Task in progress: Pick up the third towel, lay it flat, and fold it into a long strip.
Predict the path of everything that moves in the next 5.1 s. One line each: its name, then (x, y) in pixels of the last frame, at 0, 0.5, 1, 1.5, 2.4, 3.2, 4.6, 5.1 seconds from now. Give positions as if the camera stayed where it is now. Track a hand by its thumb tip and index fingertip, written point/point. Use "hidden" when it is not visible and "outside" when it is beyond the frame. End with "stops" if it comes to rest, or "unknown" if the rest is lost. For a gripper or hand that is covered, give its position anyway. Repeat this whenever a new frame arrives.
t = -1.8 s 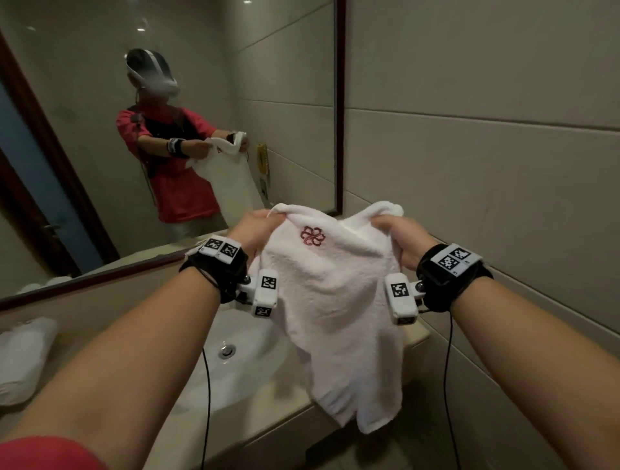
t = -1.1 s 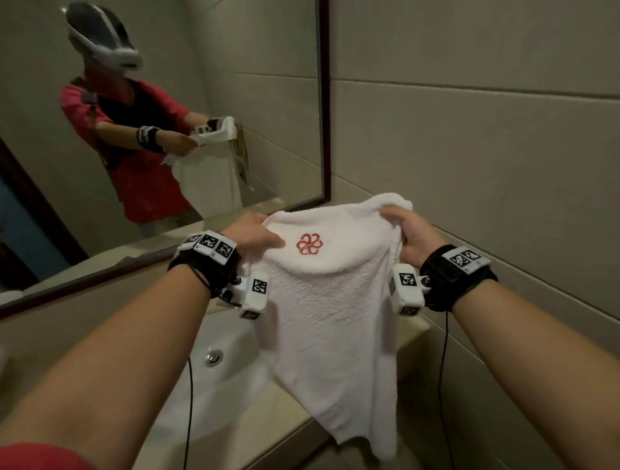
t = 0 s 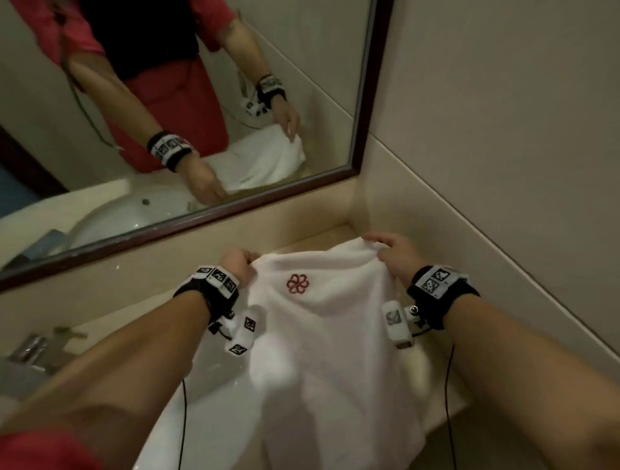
white towel with red flower logo: (331, 354) (318, 338) (320, 338) (317, 344) (311, 330) (314, 354) (331, 363) (329, 363)
left hand: (252, 269)/(257, 267) (252, 262)/(258, 255) (255, 271)/(253, 265) (238, 316)/(219, 315) (223, 296)/(212, 303) (293, 326)/(290, 329) (366, 410)/(358, 394) (366, 416)/(363, 397)
right hand: (380, 254)/(362, 235) (363, 250)/(351, 236) (353, 273)/(350, 260) (332, 287)/(322, 267) (323, 289)/(313, 267) (386, 371)/(396, 337) (394, 440)/(393, 421) (382, 443)/(385, 448)

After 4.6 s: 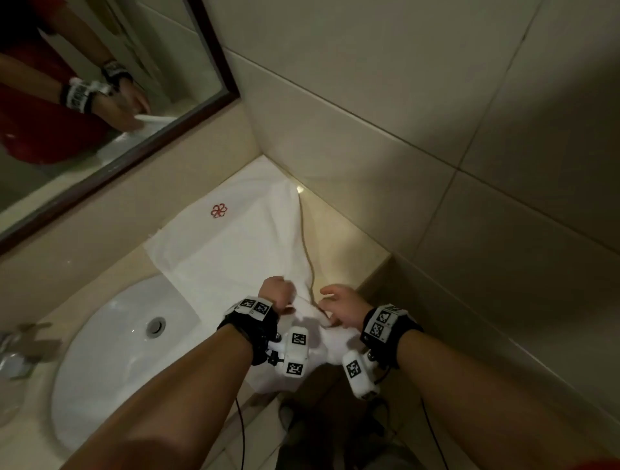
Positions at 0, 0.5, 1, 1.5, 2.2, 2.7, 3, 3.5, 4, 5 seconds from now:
white towel with red flower logo: (254, 264) (249, 263) (249, 264) (265, 265) (270, 252) (269, 249) (267, 248) (266, 253) (256, 269) (242, 288)
left hand: (292, 288)/(290, 283) (292, 293)/(293, 283) (287, 297)/(296, 289) (302, 289)/(304, 286) (342, 272)/(348, 262) (350, 271)/(355, 254) (351, 276)/(353, 253) (297, 286)/(300, 273) (255, 347)/(255, 331) (213, 364)/(228, 357)
right hand: (319, 301)/(322, 291) (308, 306)/(312, 309) (306, 317)/(315, 302) (385, 282)/(387, 270) (400, 281)/(390, 274) (385, 285)/(374, 268) (382, 287)/(373, 260) (371, 287)/(364, 266) (312, 337)/(314, 314) (251, 414)/(261, 404)

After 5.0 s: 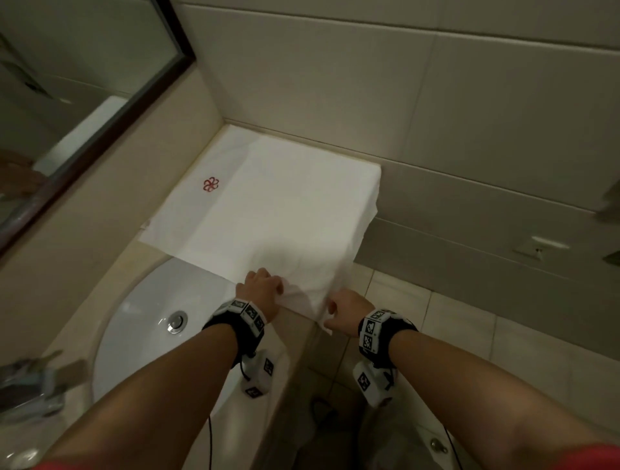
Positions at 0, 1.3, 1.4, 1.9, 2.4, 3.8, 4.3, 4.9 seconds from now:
white towel with red flower logo: (274, 221) (275, 216) (275, 216) (283, 198) (305, 185) (316, 174) (315, 176) (316, 182)
left hand: (272, 299)/(281, 290) (251, 284)/(258, 276) (246, 282)/(256, 277) (252, 241)/(258, 234) (275, 179)/(276, 180) (317, 135)/(314, 143) (316, 138)/(314, 145) (316, 142)/(316, 147)
right hand: (326, 321)/(330, 312) (338, 303)/(341, 298) (339, 296)/(338, 290) (368, 268)/(368, 272) (396, 219)/(390, 225) (421, 176)/(417, 183) (417, 180)/(412, 183) (413, 184)/(411, 191)

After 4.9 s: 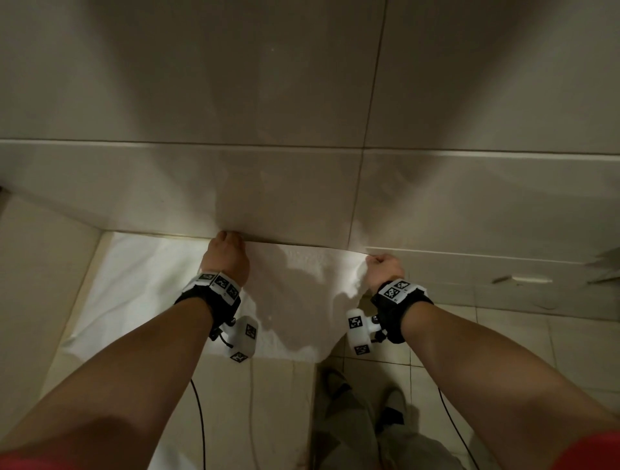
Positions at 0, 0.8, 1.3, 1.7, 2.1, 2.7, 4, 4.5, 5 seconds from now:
white towel with red flower logo: (250, 296) (244, 300) (220, 294) (220, 297) (223, 298) (214, 323) (181, 324) (187, 307) (187, 297)
left hand: (235, 245)/(237, 245) (244, 254)/(236, 244) (267, 301)/(255, 289) (288, 307)/(267, 282) (282, 313)/(259, 293) (200, 349)/(183, 339) (74, 340)/(75, 325) (62, 327)/(56, 311) (71, 321)/(77, 326)
right hand: (370, 257)/(370, 263) (355, 281)/(356, 280) (341, 332)/(343, 340) (334, 339)/(338, 335) (340, 326)/(340, 333) (298, 297)/(294, 302) (108, 352)/(92, 314) (77, 268)/(90, 272) (80, 238)/(74, 240)

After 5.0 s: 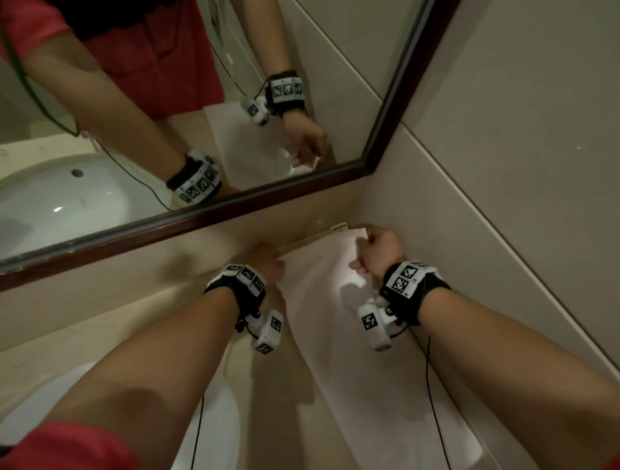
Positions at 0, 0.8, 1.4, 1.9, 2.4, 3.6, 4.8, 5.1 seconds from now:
white towel with red flower logo: (363, 349) (358, 349) (357, 346) (358, 346) (359, 345) (349, 342) (354, 352) (358, 350)
left hand: (284, 262)/(277, 263) (275, 258)/(267, 259) (275, 256)/(269, 259) (270, 259)/(270, 259) (278, 258)/(271, 256) (275, 261)/(267, 266) (303, 276)/(301, 284) (308, 278)/(308, 277)
right hand: (362, 239)/(353, 231) (345, 252)/(353, 241) (363, 263)/(362, 264) (344, 251)/(342, 254) (357, 256)/(356, 249) (327, 278)/(329, 250) (361, 298)/(361, 285) (375, 299)/(367, 281)

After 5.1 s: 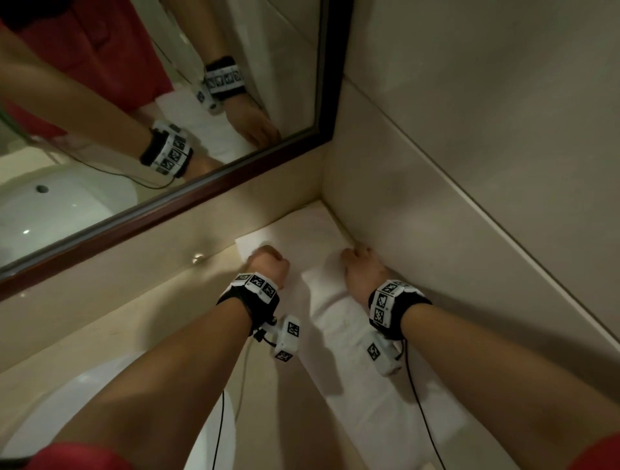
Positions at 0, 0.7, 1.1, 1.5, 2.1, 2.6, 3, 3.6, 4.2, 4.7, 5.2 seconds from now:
white towel with red flower logo: (344, 325) (344, 322) (342, 321) (337, 320) (335, 321) (335, 321) (319, 338) (330, 345) (335, 352) (337, 358) (345, 370)
left hand: (284, 261)/(285, 260) (340, 247)/(342, 243) (343, 235)/(337, 234) (325, 240)/(324, 223) (309, 246)/(300, 220) (321, 302)/(315, 266) (307, 324)/(301, 281) (325, 346)/(316, 304) (315, 350)/(312, 308) (325, 345)/(321, 307) (382, 354)/(388, 324)
right hand: (356, 271)/(348, 255) (396, 317)/(381, 291) (405, 315)/(390, 293) (378, 300)/(369, 279) (375, 320)/(369, 283) (360, 371)/(360, 320) (347, 409)/(344, 348) (416, 401)/(431, 379) (428, 417)/(440, 410) (440, 429)/(452, 415) (454, 448)/(469, 458)

